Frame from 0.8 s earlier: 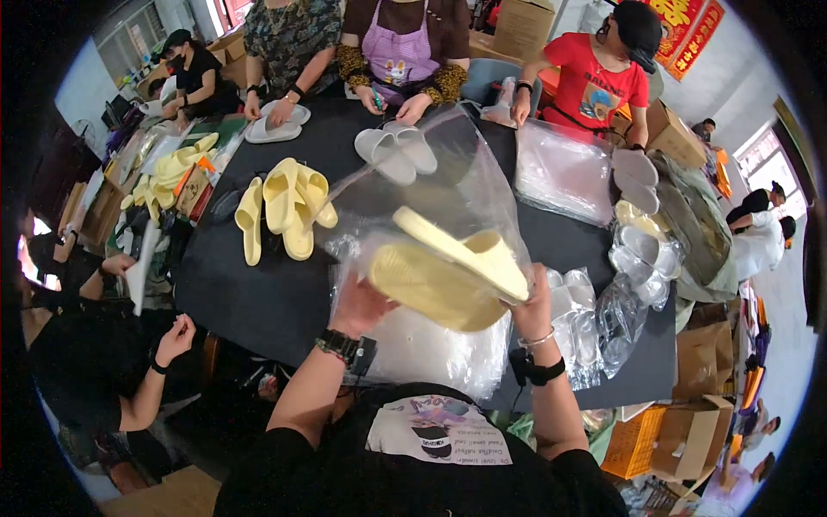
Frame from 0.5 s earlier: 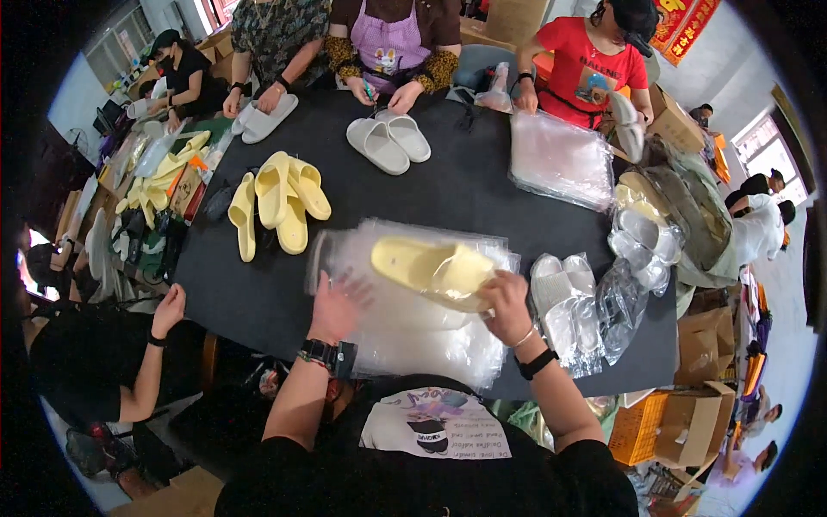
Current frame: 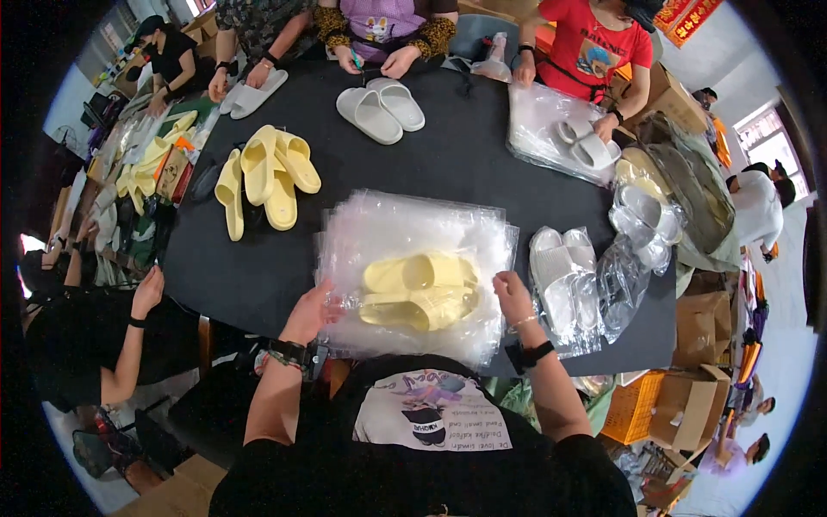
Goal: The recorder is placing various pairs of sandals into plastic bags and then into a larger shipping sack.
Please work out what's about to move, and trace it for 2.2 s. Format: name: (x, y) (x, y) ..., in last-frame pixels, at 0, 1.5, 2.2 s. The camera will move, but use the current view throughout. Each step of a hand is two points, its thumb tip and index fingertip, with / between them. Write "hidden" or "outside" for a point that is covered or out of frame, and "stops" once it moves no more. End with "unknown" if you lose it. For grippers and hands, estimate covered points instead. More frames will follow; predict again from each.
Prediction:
left hand: (328, 283)/(337, 290) (370, 302)/(371, 305) (367, 320)/(375, 300)
right hand: (500, 280)/(498, 276) (484, 321)/(494, 296) (479, 326)/(486, 300)

